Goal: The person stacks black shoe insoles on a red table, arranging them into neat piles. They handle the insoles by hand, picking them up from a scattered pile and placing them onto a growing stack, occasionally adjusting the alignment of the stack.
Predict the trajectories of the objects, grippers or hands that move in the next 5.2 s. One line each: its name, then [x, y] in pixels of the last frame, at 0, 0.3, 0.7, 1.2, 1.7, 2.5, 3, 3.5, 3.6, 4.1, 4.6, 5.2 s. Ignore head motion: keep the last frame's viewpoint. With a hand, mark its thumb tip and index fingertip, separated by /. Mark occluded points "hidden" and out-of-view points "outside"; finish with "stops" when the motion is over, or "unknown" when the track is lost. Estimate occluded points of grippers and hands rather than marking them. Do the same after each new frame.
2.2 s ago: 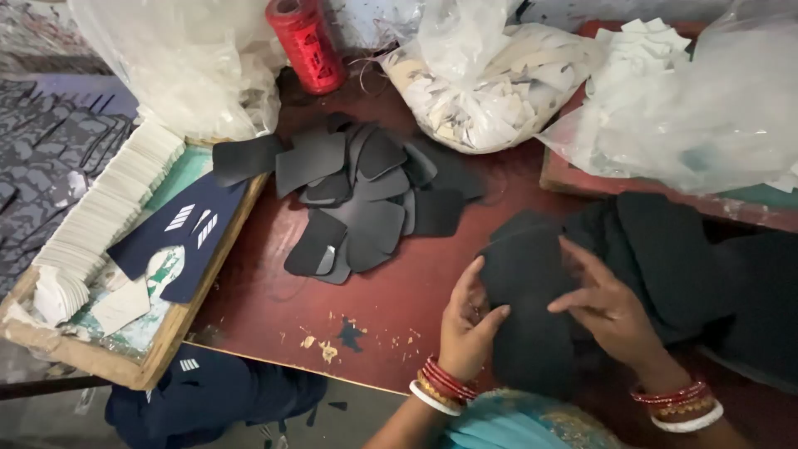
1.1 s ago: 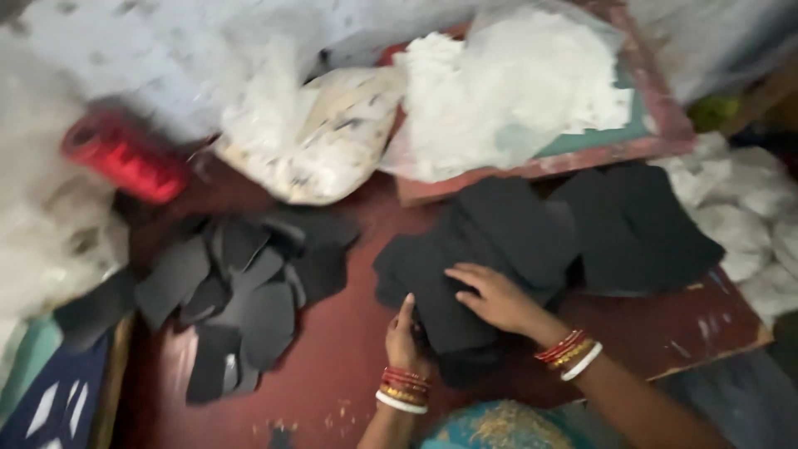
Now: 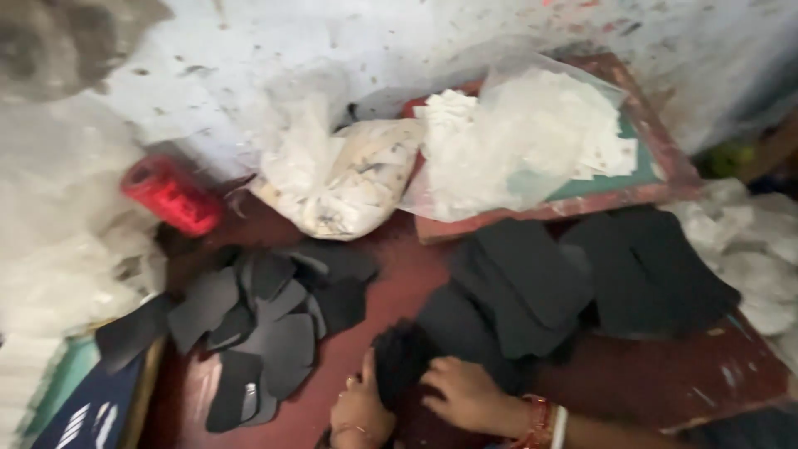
thick stack of black insoles: [401, 362] [372, 353] [368, 389] [350, 381] [362, 379] [372, 392] [370, 380] [373, 384] [371, 385] [369, 385] [364, 388] [370, 385]
single black insole: hidden hidden hidden hidden hidden [423, 314] [497, 280] [502, 284] [502, 286] [548, 248] [524, 265] [524, 265]
left hand: [385, 408]/[361, 345] [361, 391]/[344, 328] [357, 418]/[346, 370] [370, 424]/[275, 409] [352, 421]/[279, 391] [363, 430]/[325, 401] [360, 425]/[325, 399] [362, 429]/[329, 402] [362, 430]/[329, 402] [359, 430]/[324, 404] [361, 439]/[323, 409] [364, 431]/[293, 409]
right hand: [429, 406]/[425, 385] [401, 385]/[383, 344] [401, 384]/[363, 360] [398, 405]/[375, 321] [398, 374]/[372, 320] [460, 272]/[452, 265] [534, 250]/[527, 239] [553, 250]/[537, 246] [559, 246]/[542, 245] [577, 209]/[552, 183] [395, 383]/[362, 324] [410, 394]/[390, 324]

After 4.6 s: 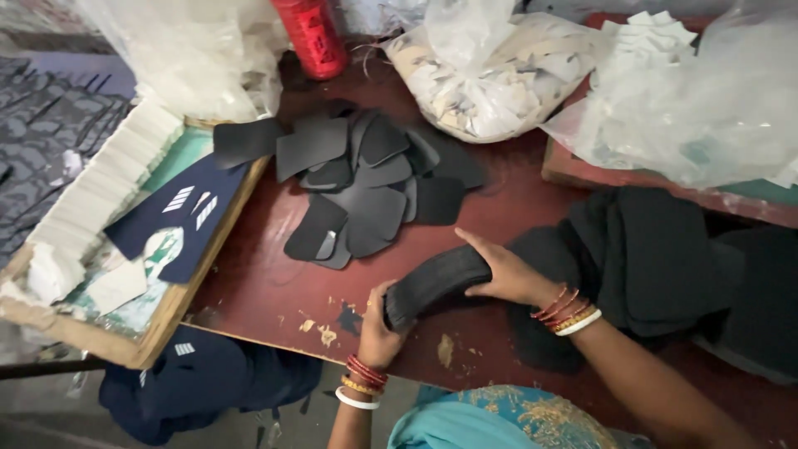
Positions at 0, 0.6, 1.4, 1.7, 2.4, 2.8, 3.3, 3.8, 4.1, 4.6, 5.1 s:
thick stack of black insoles: [436, 284] [440, 285] [448, 326] [448, 327] [495, 327] [547, 344] [638, 394] [701, 378] [747, 269] [734, 277] [741, 275]
left hand: [415, 325]/[395, 284] [419, 320]/[366, 272] [419, 338]/[405, 307] [412, 347]/[389, 300] [520, 364]/[494, 309] [561, 369]/[515, 292] [606, 394]/[618, 344] [751, 361]/[759, 288] [753, 226]/[748, 202] [672, 267]/[669, 243] [781, 281]/[699, 263]
right hand: [467, 294]/[458, 229] [472, 311]/[481, 242] [475, 355]/[455, 300] [484, 359]/[463, 301] [531, 344]/[526, 280] [611, 393]/[613, 327] outside/[763, 388] outside outside outside/[783, 328] outside

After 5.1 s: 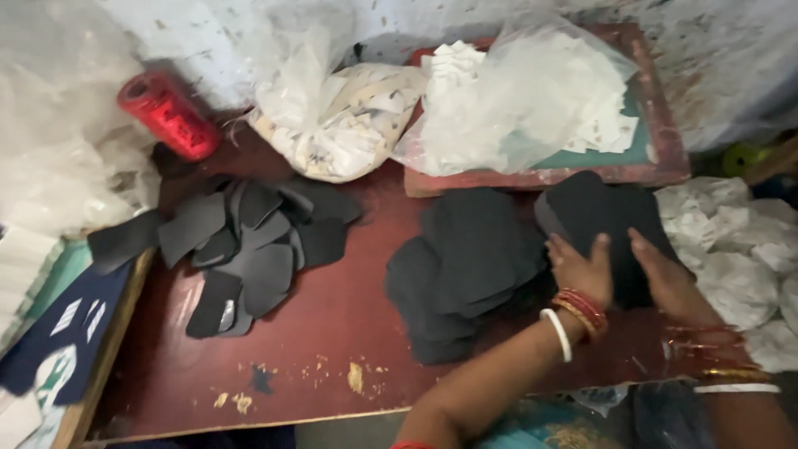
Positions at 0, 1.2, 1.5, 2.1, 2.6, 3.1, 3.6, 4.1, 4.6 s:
thin stack of black insoles: [426, 299] [390, 282] [381, 312] [368, 313] [374, 313] [375, 318] [405, 312] [535, 303] [591, 307]
left hand: [592, 236]/[543, 237] [395, 292]/[380, 283] [371, 320]/[366, 299] [368, 347]/[323, 312] [340, 343]/[341, 298] [336, 353]/[335, 332] [380, 330]/[374, 305] [525, 304]/[520, 278] [572, 312]/[559, 280]
right hand: [644, 247]/[632, 236] [485, 280]/[482, 249] [394, 324]/[369, 289] [401, 311]/[391, 285] [409, 303]/[400, 285] [411, 305]/[407, 291] [440, 311]/[441, 266] [569, 338]/[569, 308] [639, 316]/[639, 251]

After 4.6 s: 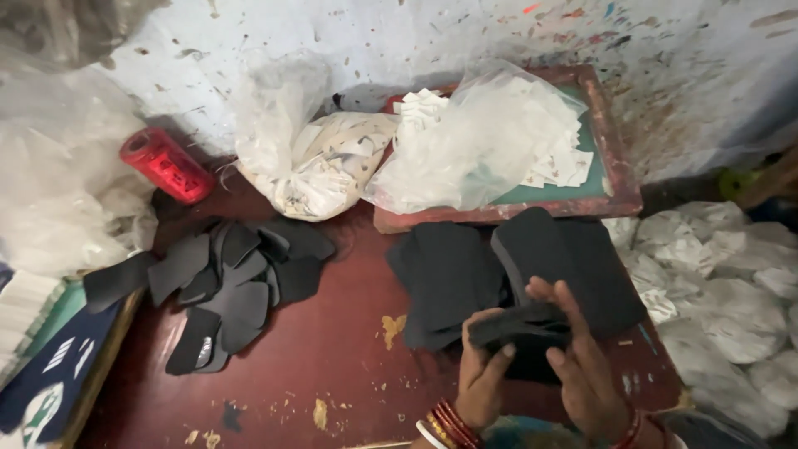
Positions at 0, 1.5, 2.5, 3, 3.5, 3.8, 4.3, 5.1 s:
thin stack of black insoles: [521, 337] [545, 263] stops
thick stack of black insoles: [446, 274] [446, 274] [426, 310] [343, 366] [332, 384] [307, 349] [315, 352] [330, 361]
left hand: [509, 342]/[499, 311] [398, 307]/[393, 293] [426, 326]/[420, 302] [355, 373]/[360, 350] [355, 395]/[349, 369] [316, 368]/[309, 340] [316, 372]/[305, 314] [310, 401]/[312, 341]
right hand: [559, 344]/[560, 281] [574, 268]/[580, 249] [465, 312]/[503, 261] [376, 309]/[383, 269] [366, 417]/[372, 374] [347, 369]/[350, 317] [354, 354]/[325, 322] [387, 380]/[353, 321]

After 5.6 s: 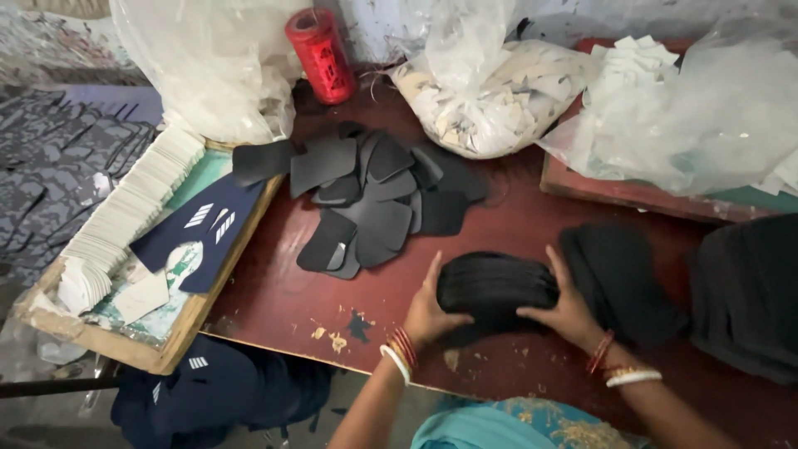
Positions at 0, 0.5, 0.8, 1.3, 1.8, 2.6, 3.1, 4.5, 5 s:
thick stack of black insoles: [496, 289] [508, 293] [502, 293] [499, 301] [508, 280] [439, 329] [473, 305] [790, 372] outside
left hand: [471, 321]/[438, 250] [472, 312]/[477, 243] [467, 323]/[481, 265] [476, 328]/[437, 264] [477, 306]/[462, 257] [412, 360]/[399, 314] [434, 321]/[423, 279] [788, 338]/outside [729, 230]/[717, 206]
right hand: [521, 314]/[550, 248] [532, 312]/[523, 248] [537, 329]/[519, 265] [519, 341]/[548, 264] [573, 289]/[572, 283] [465, 357]/[458, 276] [507, 328]/[509, 266] outside outside

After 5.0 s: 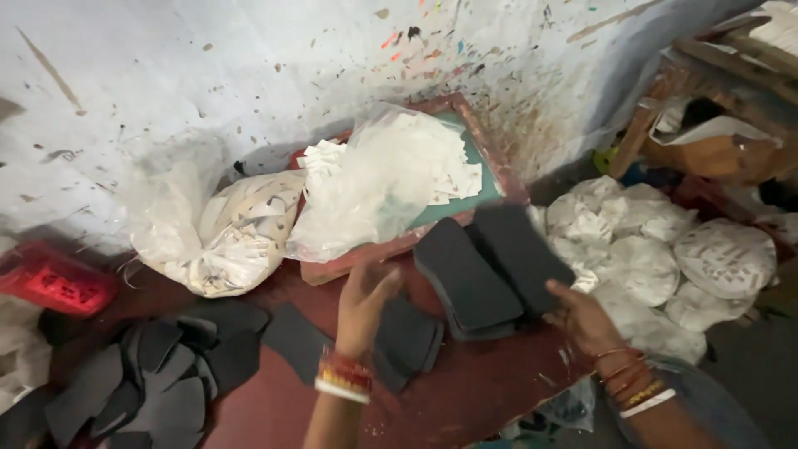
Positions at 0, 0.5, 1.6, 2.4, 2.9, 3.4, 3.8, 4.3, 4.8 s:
thin stack of black insoles: [405, 339] [405, 339] [384, 341] [359, 371] [385, 375] [517, 250] [521, 251] [520, 250] [509, 250]
left hand: [394, 274]/[387, 256] [441, 257]/[435, 261] [391, 347]/[385, 348] [352, 384]/[347, 372] [357, 374]/[358, 367] [445, 248]/[421, 197] [430, 278]/[418, 262] [449, 249]/[419, 223] [418, 293]/[389, 275]
right hand: [562, 279]/[554, 277] [549, 287]/[559, 277] [403, 341]/[410, 328] [430, 353]/[420, 326] [443, 369]/[430, 355] [564, 296]/[563, 267] [555, 273]/[551, 261] [570, 265]/[571, 248] [567, 283]/[567, 260]

